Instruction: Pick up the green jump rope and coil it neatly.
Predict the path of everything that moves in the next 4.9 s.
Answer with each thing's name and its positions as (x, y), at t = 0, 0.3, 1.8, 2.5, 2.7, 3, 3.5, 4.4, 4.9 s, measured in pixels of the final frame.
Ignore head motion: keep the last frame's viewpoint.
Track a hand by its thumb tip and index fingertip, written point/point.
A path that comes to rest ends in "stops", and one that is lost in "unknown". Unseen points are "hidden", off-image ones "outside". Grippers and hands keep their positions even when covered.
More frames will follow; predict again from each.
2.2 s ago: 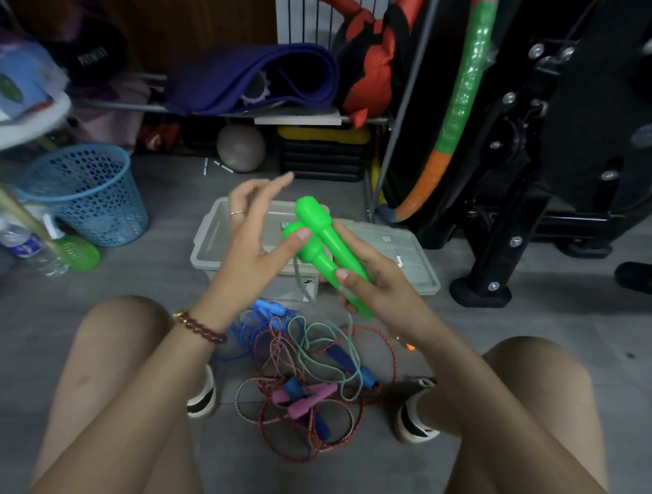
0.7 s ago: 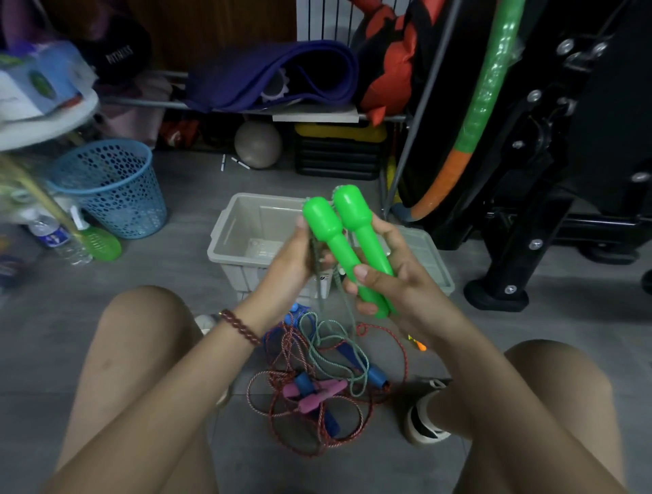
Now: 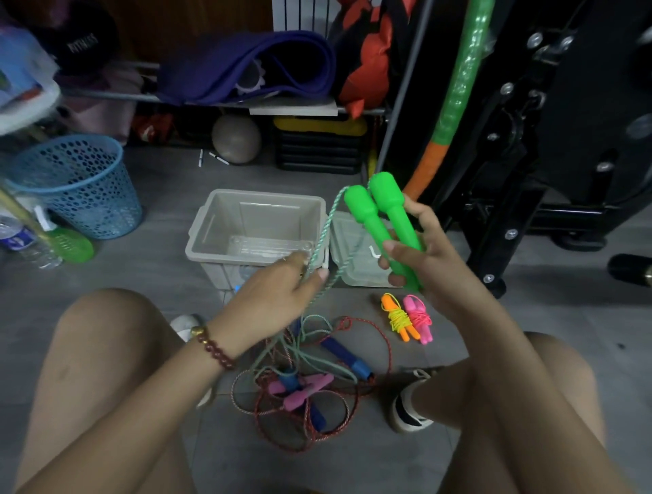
green jump rope: (388, 228) (337, 247) (317, 279) (303, 297) (310, 283) (342, 245) (333, 248) (358, 238) (338, 268)
left hand: (328, 265)/(314, 258) (292, 207)/(312, 185) (313, 272)/(286, 255) (299, 245)/(305, 240) (296, 240)/(305, 232) (303, 244)/(305, 268) (281, 227)/(299, 196) (300, 248)/(308, 268) (334, 273)/(325, 223)
right hand: (380, 248)/(389, 201) (341, 264)/(320, 233) (339, 301)/(315, 257) (314, 324)/(292, 277) (316, 311)/(295, 261) (339, 264)/(352, 243) (332, 273)/(343, 237) (354, 251)/(361, 229) (342, 288)/(350, 243)

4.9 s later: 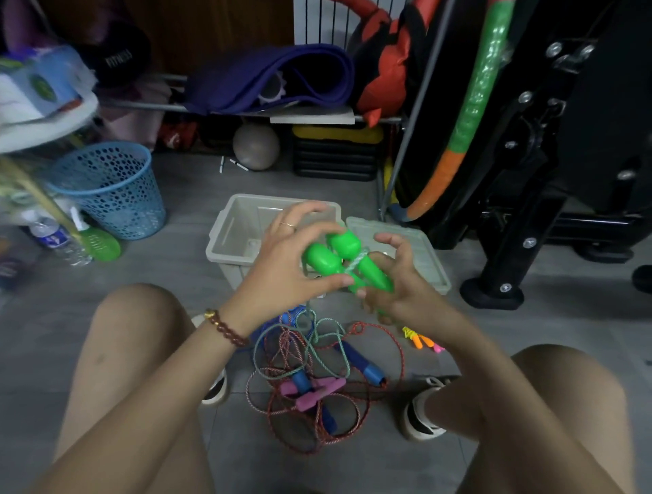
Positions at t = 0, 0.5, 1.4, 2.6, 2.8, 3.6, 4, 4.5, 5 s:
green jump rope: (354, 269) (359, 308) (353, 261) (357, 249) (350, 261) (329, 337) (347, 285) (365, 233) (343, 226)
left hand: (350, 273)/(342, 225) (274, 250)/(301, 217) (354, 286)/(335, 281) (350, 280)/(345, 270) (351, 280)/(338, 270) (343, 309)/(341, 293) (333, 274)/(345, 277) (356, 244)/(349, 257) (330, 224)/(323, 249)
right hand: (357, 288)/(365, 245) (369, 324)/(357, 287) (367, 283)/(362, 239) (355, 264)/(356, 234) (356, 282)/(353, 238) (347, 346)/(318, 315) (364, 310)/(360, 284) (363, 257)/(379, 240) (347, 260)/(354, 233)

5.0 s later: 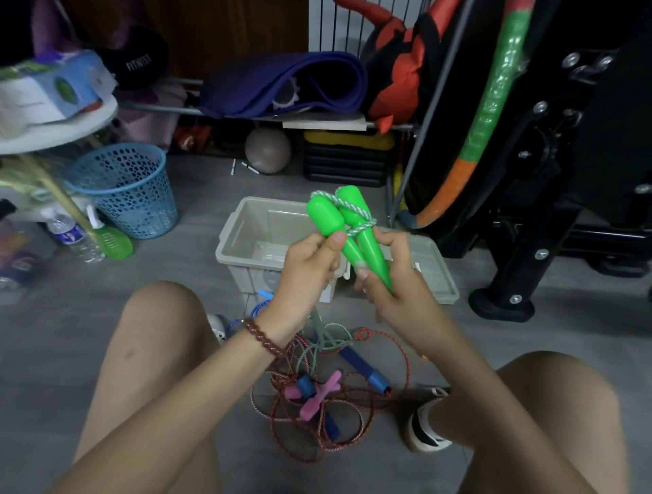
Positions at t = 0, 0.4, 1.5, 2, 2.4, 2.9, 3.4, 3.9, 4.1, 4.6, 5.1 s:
green jump rope: (354, 233) (396, 218) (324, 339) (378, 252) (457, 227) (390, 267) (335, 326) (340, 317) (383, 254) (420, 230) (415, 232)
left hand: (341, 231)/(333, 256) (359, 266)/(335, 282) (341, 282)/(304, 271) (353, 257)/(351, 279) (350, 273)/(357, 262) (370, 285)/(372, 278) (342, 261)/(339, 257) (329, 255)/(331, 254) (323, 254)/(317, 269) (343, 256)/(332, 266) (346, 263)/(346, 288)
right hand: (357, 268)/(364, 240) (397, 251)/(412, 224) (346, 347)/(340, 326) (394, 288)/(400, 259) (458, 249)/(479, 238) (403, 284)/(409, 263) (356, 333)/(348, 308) (360, 333)/(364, 311) (400, 285)/(408, 234) (428, 254)/(438, 227) (421, 253)/(441, 231)

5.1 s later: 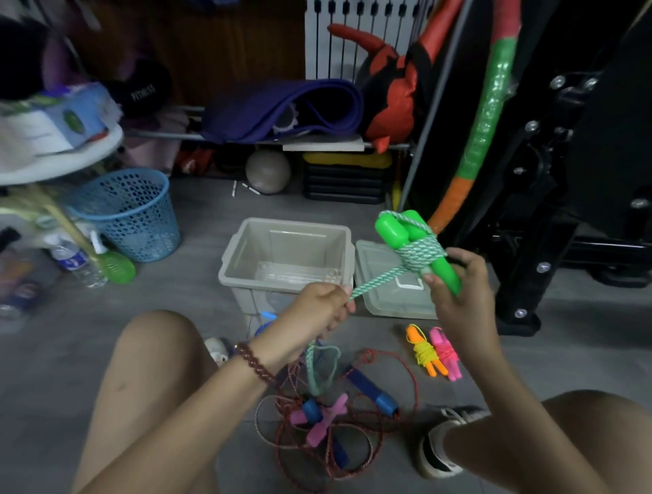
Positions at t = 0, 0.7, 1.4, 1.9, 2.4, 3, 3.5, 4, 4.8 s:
green jump rope: (419, 253) (382, 274) (343, 351) (370, 340) (422, 263) (417, 259) (423, 261) (368, 327) (351, 342)
left hand: (351, 285)/(352, 310) (383, 299)/(366, 295) (357, 294)/(350, 286) (346, 286)/(353, 285) (342, 280)/(363, 272) (376, 298)/(361, 318) (394, 317)/(378, 340) (384, 313)/(356, 305) (349, 286)/(345, 270)
right hand: (425, 272)/(444, 251) (393, 291)/(401, 270) (363, 365)/(364, 333) (391, 357)/(370, 300) (430, 286)/(439, 237) (424, 278)/(443, 242) (430, 280)/(446, 271) (384, 338)/(385, 312) (376, 358)/(384, 334)

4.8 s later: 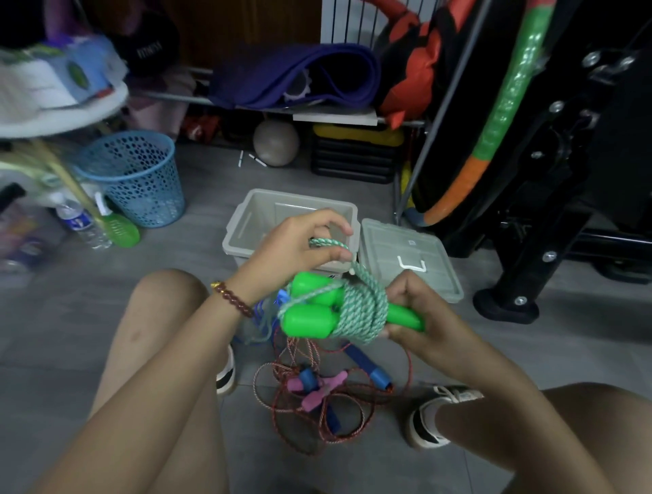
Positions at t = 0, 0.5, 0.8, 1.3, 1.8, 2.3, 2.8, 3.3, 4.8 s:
green jump rope: (354, 311) (442, 227) (458, 227) (399, 262) (349, 315) (349, 331) (439, 246) (433, 233) (373, 319)
left hand: (356, 256)/(352, 240) (372, 271)/(386, 250) (378, 266)/(374, 276) (410, 299)/(383, 296) (392, 284)/(367, 270) (373, 288)/(357, 273) (350, 244)/(343, 257) (384, 254)/(367, 274) (369, 274)/(367, 264)
right hand: (378, 328)/(389, 305) (446, 249)/(456, 230) (464, 245)/(471, 234) (405, 278)/(420, 266) (369, 330)/(359, 293) (378, 346)/(383, 328) (447, 282)/(461, 264) (440, 260)/(457, 252) (405, 327)/(411, 314)

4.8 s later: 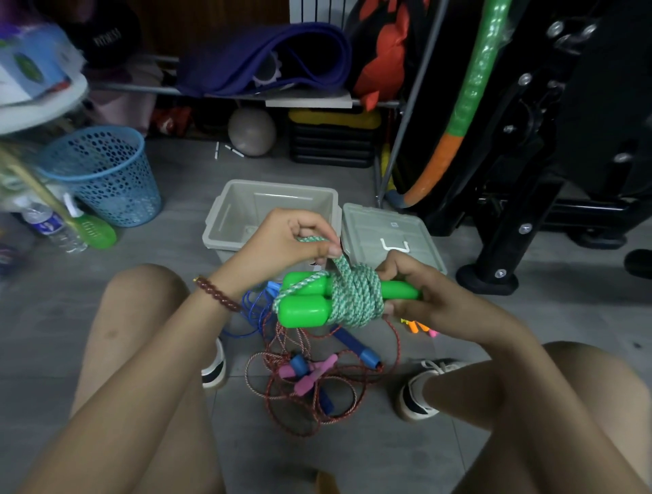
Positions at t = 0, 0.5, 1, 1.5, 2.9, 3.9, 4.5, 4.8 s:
green jump rope: (350, 297) (368, 253) (396, 216) (362, 238) (357, 220) (354, 231) (336, 234) (353, 217)
left hand: (344, 253)/(341, 244) (334, 242)/(340, 237) (359, 247)/(353, 254) (370, 269)/(355, 269) (350, 227)/(347, 217) (367, 236)/(353, 219) (356, 234)/(338, 237) (378, 245)/(364, 204)
right hand: (382, 303)/(387, 289) (393, 273)/(398, 256) (406, 239)/(420, 231) (390, 262)/(390, 250) (382, 251)/(370, 243) (350, 262)/(360, 214) (355, 277)/(340, 215) (373, 245)/(393, 180)

